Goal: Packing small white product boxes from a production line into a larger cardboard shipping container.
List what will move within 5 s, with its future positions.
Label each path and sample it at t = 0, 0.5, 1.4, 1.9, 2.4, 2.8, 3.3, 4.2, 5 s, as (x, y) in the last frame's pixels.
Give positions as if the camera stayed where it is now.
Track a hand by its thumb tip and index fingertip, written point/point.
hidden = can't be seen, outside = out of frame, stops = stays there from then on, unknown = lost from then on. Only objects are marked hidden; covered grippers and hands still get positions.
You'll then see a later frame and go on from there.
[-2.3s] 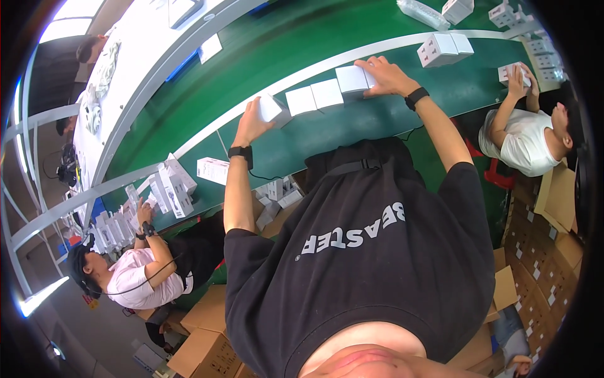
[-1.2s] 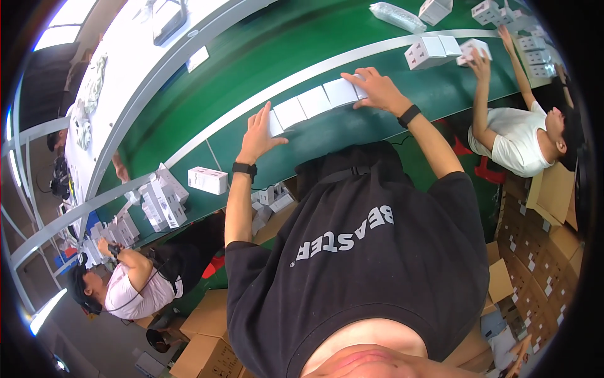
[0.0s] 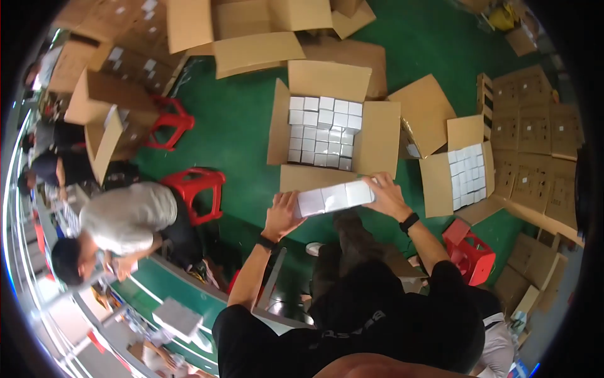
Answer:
row of five white boxes: (334, 198) (324, 135) (318, 149) hidden hidden hidden hidden hidden hidden
small white product box: (367, 365) (367, 365) (367, 365) (374, 353) (378, 345) (380, 344) (378, 343) (372, 344) (276, 355)
row of three white boxes: (177, 318) (177, 318) (177, 318) (177, 318) (177, 318) (177, 318) (177, 318) (177, 318) (203, 315)
left hand: (302, 217)/(294, 192) (298, 146)/(299, 127) (315, 337)/(311, 337) (367, 346)/(375, 355) (370, 339)/(381, 346) (372, 338)/(383, 346) (372, 339)/(382, 347) (359, 339)/(372, 349) (267, 360)/(275, 358)
right hand: (365, 206)/(362, 180) (346, 147)/(345, 127) (347, 199)/(342, 190) outside outside outside outside outside (176, 312)/(178, 326)

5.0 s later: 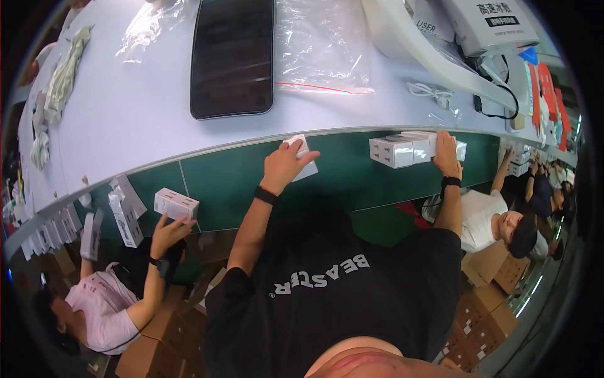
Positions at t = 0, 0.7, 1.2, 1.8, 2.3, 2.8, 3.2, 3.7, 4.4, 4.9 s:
small white product box: (301, 158) (260, 149) (276, 168) (341, 163) (230, 178) (232, 164) (237, 181) stops
row of three white boxes: (404, 149) (399, 148) (399, 156) (379, 162) (283, 169) (282, 147) (290, 172) (289, 177) (287, 171) (287, 171)
small white product box: (176, 204) (176, 204) (176, 204) (176, 204) (176, 204) (176, 204) (176, 204) (176, 204) (177, 203) (193, 208)
left hand: (315, 156)/(297, 140) (252, 150)/(240, 142) (280, 181)/(266, 155) (332, 172)/(326, 146) (253, 192)/(248, 163) (252, 158)/(247, 125) (264, 191)/(256, 161) (216, 186)/(193, 169) (194, 198)/(166, 198) (197, 212)/(187, 199)
right hand: (438, 153)/(439, 128) (430, 152)/(427, 134) (422, 168)/(425, 143) (394, 171)/(400, 146) (298, 186)/(297, 152) (291, 153)/(287, 121) (299, 187)/(299, 157) (313, 178)/(315, 144) (376, 105)/(381, 101) (327, 84)/(347, 56)

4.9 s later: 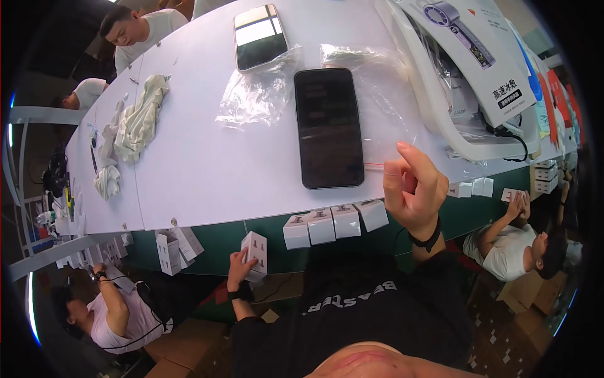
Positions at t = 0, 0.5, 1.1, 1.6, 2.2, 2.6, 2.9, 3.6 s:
small white product box: (254, 253) (266, 239) (273, 247) (272, 246) (270, 257) stops
left hand: (255, 257)/(244, 244) (267, 240)/(254, 225) (263, 238)/(253, 231) (260, 235)/(256, 229) (256, 243)/(249, 234) (225, 253)/(220, 246) (178, 282)/(176, 273) outside
right hand: (388, 160)/(404, 144) (385, 158)/(395, 144) (361, 204)/(368, 165) (346, 171)/(350, 123) (349, 181)/(354, 139) (352, 187)/(358, 159) (358, 178)/(366, 156) (344, 200)/(344, 166)

